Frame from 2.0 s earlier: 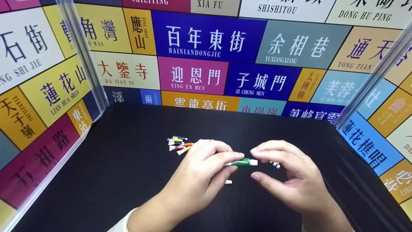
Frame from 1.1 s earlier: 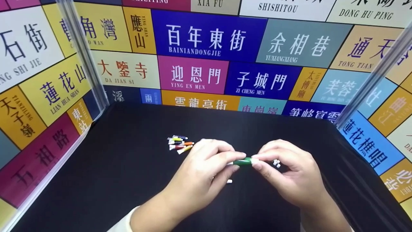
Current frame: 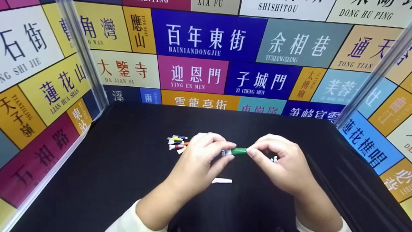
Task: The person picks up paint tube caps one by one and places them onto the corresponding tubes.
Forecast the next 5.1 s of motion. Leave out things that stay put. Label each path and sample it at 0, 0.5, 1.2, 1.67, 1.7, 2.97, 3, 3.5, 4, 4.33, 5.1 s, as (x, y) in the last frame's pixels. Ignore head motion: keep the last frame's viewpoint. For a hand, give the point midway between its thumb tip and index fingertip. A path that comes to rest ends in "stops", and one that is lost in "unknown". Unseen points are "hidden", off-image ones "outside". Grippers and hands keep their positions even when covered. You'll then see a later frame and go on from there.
green paint tube: (236, 151) (234, 148) (230, 151) (222, 154) (222, 153) (216, 171) (216, 171) (220, 173) stops
small white tube cap: (248, 151) (246, 147) (240, 150) (231, 154) (231, 154) (223, 172) (223, 172) (228, 174) stops
left hand: (239, 149) (234, 146) (229, 149) (222, 151) (221, 151) (215, 167) (215, 167) (219, 170) (219, 169) (219, 167) (203, 152)
right hand: (253, 150) (249, 146) (247, 146) (261, 139) (261, 140) (282, 156) stops

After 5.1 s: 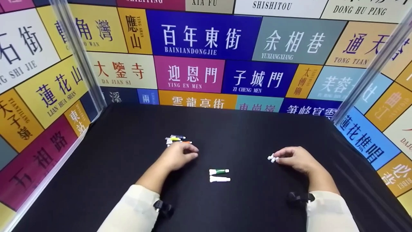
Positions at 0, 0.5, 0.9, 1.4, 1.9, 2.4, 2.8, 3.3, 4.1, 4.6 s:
ochre yellow paint tube: (180, 149) (180, 149) (183, 148) (184, 150) (183, 150) (187, 145) (195, 142) (206, 140) (221, 149) (226, 153)
small white tube cap: hidden hidden (278, 152) (278, 151) (281, 148) (280, 141) (277, 135) (273, 135) (265, 143) (257, 151)
left hand: (201, 151) (189, 143) (188, 148) (188, 149) (188, 150) (191, 145) (199, 141) (210, 138) (227, 147) (233, 151)
right hand: (278, 156) (280, 149) (281, 149) (282, 148) (284, 144) (282, 137) (280, 132) (276, 131) (269, 141) (260, 150)

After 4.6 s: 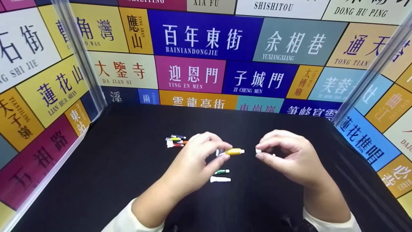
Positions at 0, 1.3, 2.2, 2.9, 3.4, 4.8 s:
ochre yellow paint tube: (231, 152) (238, 159) (240, 161) (236, 156) stops
small white tube cap: (259, 151) (252, 159) (253, 160) (250, 154) stops
left hand: (234, 152) (240, 159) (243, 160) (239, 155) stops
right hand: (262, 150) (255, 158) (258, 160) (255, 153) (253, 155) (252, 155)

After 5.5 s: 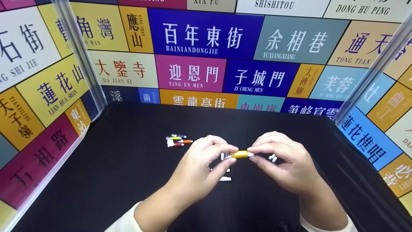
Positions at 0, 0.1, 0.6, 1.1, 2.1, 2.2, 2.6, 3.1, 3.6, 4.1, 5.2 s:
ochre yellow paint tube: (238, 155) (238, 155) (237, 156) (238, 152) (235, 148) (235, 148) (232, 149) (228, 151) (222, 158) (217, 163) (219, 166)
small white tube cap: (250, 154) (251, 154) (249, 155) (250, 150) (246, 147) (246, 146) (243, 148) (238, 150) (231, 158) (224, 163) (227, 168)
left hand: (241, 154) (241, 154) (241, 156) (239, 151) (234, 148) (233, 148) (231, 149) (228, 150) (221, 156) (217, 160) (217, 163)
right hand: (253, 153) (253, 153) (251, 154) (252, 148) (249, 146) (249, 145) (245, 146) (241, 149) (247, 144) (261, 139) (278, 142)

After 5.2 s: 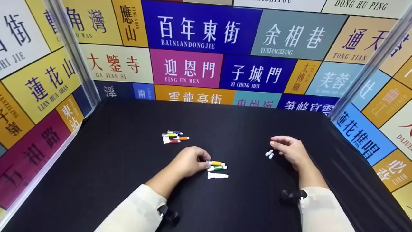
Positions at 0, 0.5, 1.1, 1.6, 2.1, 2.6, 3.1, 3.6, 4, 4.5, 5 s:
small white tube cap: hidden hidden hidden hidden hidden (276, 149) (279, 147) (280, 146) (281, 143) (283, 138) (285, 136)
left hand: (214, 160) (214, 160) (214, 160) (214, 160) (212, 159) (206, 148) (187, 134) (181, 136) (179, 138) (177, 138) (175, 140)
right hand: (275, 138) (274, 145) (274, 149) (274, 150) (274, 150) (278, 144) (280, 142) (281, 141) (282, 138) (287, 134) (290, 132)

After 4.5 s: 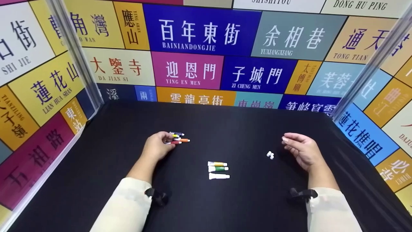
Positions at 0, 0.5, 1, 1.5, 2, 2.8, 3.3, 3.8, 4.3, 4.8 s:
red paint tube: (174, 142) (174, 144) (170, 144) (173, 138) (178, 131) (190, 124) (198, 126) (206, 131) (215, 139) (221, 147)
small white tube cap: (284, 139) (286, 137) (287, 132) (287, 130) (287, 126) (290, 123) (289, 124) (284, 131) (276, 136) (266, 141)
left hand: (178, 139) (177, 141) (176, 142) (179, 137) (183, 129) (196, 121) (204, 123) (212, 128) (221, 136) (228, 143)
right hand: (288, 135) (291, 132) (293, 129) (291, 126) (292, 121) (295, 118) (294, 120) (289, 127) (281, 135) (271, 141)

